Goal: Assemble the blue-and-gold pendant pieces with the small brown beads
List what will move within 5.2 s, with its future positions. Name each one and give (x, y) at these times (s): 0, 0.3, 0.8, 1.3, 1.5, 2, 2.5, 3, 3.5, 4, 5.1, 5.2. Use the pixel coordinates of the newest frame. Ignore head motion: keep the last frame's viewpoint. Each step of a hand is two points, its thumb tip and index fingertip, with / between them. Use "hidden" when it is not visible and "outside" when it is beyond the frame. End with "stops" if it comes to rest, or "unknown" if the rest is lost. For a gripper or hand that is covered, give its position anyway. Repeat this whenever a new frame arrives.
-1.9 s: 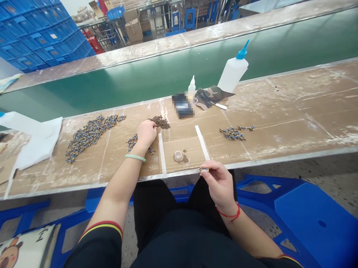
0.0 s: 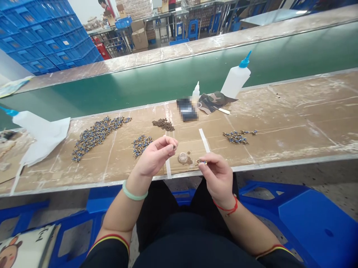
blue-and-gold pendant piece: (202, 162) (198, 171) (222, 149) (212, 148) (209, 146) (201, 154) (195, 155) (196, 157) (199, 155) (198, 165) (193, 171) (194, 170)
small brown bead: (175, 148) hidden hidden hidden hidden (169, 168) (171, 172) (174, 173) (179, 170) (190, 168) (188, 172) (188, 171)
left hand: (178, 148)/(173, 150) (203, 179)/(198, 183) (212, 181)/(217, 182) (217, 183)/(216, 184) (196, 173)/(198, 176) (166, 167)/(172, 173) (169, 171)/(172, 172) (172, 172)/(175, 174) (177, 172)/(180, 173) (190, 172)/(190, 171) (187, 178)/(188, 169) (187, 179)/(187, 168)
right hand: (198, 162)/(198, 161) (194, 169)/(196, 167) (222, 146)/(223, 149) (218, 144)/(215, 150) (215, 145)/(213, 148) (199, 154)/(199, 153) (195, 158)/(197, 159) (195, 159)/(198, 160) (197, 158)/(200, 159) (197, 165)/(196, 167) (193, 174)/(191, 172) (192, 172)/(191, 171)

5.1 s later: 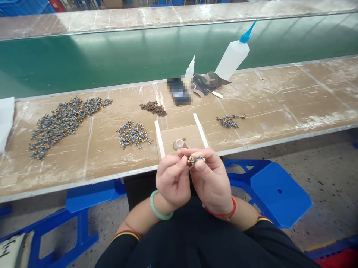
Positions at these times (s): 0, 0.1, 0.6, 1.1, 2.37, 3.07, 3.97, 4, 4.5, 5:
blue-and-gold pendant piece: (196, 159) (197, 158) (202, 158) (210, 156) hidden hidden hidden hidden hidden hidden
blue-and-gold pendant piece: hidden hidden hidden hidden hidden (142, 155) (175, 159) (175, 159) (181, 163) (200, 148)
left hand: (186, 166)/(190, 158) (186, 167)/(190, 157) (192, 171)/(194, 159) (199, 181)/(187, 150) (135, 146)/(130, 150) (146, 159)/(141, 159) (178, 157)/(179, 162) (178, 158)/(179, 161) (181, 163)/(172, 156) unknown
right hand: (197, 162)/(193, 160) (195, 160)/(192, 159) (200, 162)/(199, 159) (205, 162)/(208, 156) (218, 131)/(215, 130) (191, 155)/(183, 154) (184, 161)/(172, 160) (183, 161)/(172, 161) (182, 164)/(177, 161) (199, 150)/(195, 148)

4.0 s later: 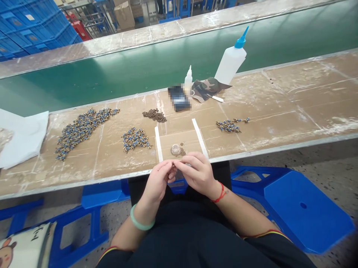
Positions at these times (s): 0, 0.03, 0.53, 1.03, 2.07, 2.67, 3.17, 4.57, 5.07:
blue-and-gold pendant piece: (173, 164) (173, 164) (179, 167) (199, 153) (203, 150) (210, 149) (197, 153) (206, 141) (199, 141)
left hand: (175, 162)/(178, 166) (175, 162)/(178, 166) (179, 167)/(172, 161) unknown
right hand: (182, 165)/(170, 164) (182, 165)/(170, 165) (179, 169)/(176, 165) (198, 155)/(195, 153) (201, 151)/(198, 149) (209, 150)/(208, 147) (199, 152)/(196, 150) (210, 138)/(207, 138) (202, 139)/(200, 140)

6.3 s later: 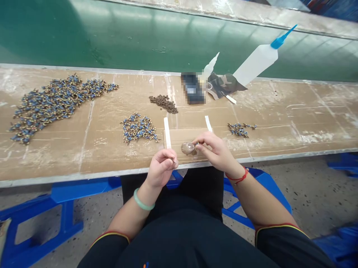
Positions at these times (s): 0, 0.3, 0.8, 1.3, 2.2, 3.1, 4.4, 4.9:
blue-and-gold pendant piece: (197, 145) (196, 146) (196, 145) (208, 144) (221, 161) (246, 159) (224, 194) (229, 200)
small brown bead: (174, 163) (174, 162) (175, 160) (181, 158) (212, 162) (196, 169) (216, 192) (218, 196)
left hand: (172, 161)/(172, 160) (173, 160)/(173, 160) (174, 160)/(173, 159) (182, 159)/(180, 158) (214, 170)/(211, 164) (195, 173)/(193, 168) (216, 201)/(213, 190) (219, 204)/(219, 195)
right hand: (195, 145)/(192, 148) (195, 146)/(192, 149) (195, 146)/(193, 149) (205, 143)/(202, 143) (227, 161)/(220, 161) (251, 162)/(240, 154) (225, 199)/(231, 195) (227, 202)/(245, 204)

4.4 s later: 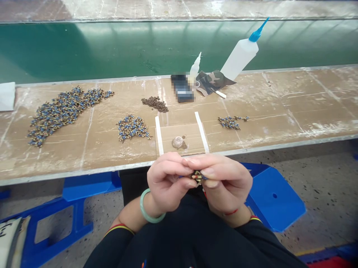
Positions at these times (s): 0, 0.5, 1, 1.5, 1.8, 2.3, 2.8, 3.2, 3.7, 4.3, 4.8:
blue-and-gold pendant piece: (199, 177) (200, 180) (197, 174) (199, 173) (196, 171) (201, 158) (202, 156) (217, 139) (218, 132) hidden hidden
left hand: (193, 185)/(191, 175) (195, 187)/(195, 178) (191, 179)/(198, 167) (192, 179)/(198, 168) (190, 177)/(195, 166) (196, 180)/(194, 144) (202, 180)/(201, 149) (208, 178)/(203, 131) (188, 160)/(191, 138) (141, 141)/(142, 139) (139, 143)/(140, 146)
right hand: (201, 182)/(203, 176) (203, 185)/(207, 180) (192, 179)/(208, 179) (200, 180)/(204, 175) (196, 175)/(196, 171) (203, 164)/(197, 172) (205, 163)/(197, 165) (218, 140)/(219, 142) (219, 133)/(222, 140) (236, 128)/(235, 129) (228, 143)/(225, 142)

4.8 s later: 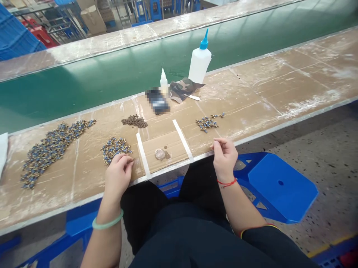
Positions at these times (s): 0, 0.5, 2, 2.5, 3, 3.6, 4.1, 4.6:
blue-and-gold pendant piece: (133, 159) (132, 162) (172, 180) (187, 163) (195, 158) (189, 158) (174, 149) (186, 145)
left hand: (131, 162)/(132, 164) (131, 166)/(131, 169) (166, 176)/(168, 185) (138, 132)/(139, 136) (140, 129)/(142, 132) (126, 130)/(130, 135) (168, 164)/(172, 163) (189, 170)/(184, 172)
right hand: (215, 142)/(213, 141) (212, 145)/(210, 144) (168, 179)/(165, 179) (184, 165)/(183, 164) (192, 160)/(194, 157) (185, 159)/(185, 158) (174, 144)/(170, 146) (183, 148)/(182, 146)

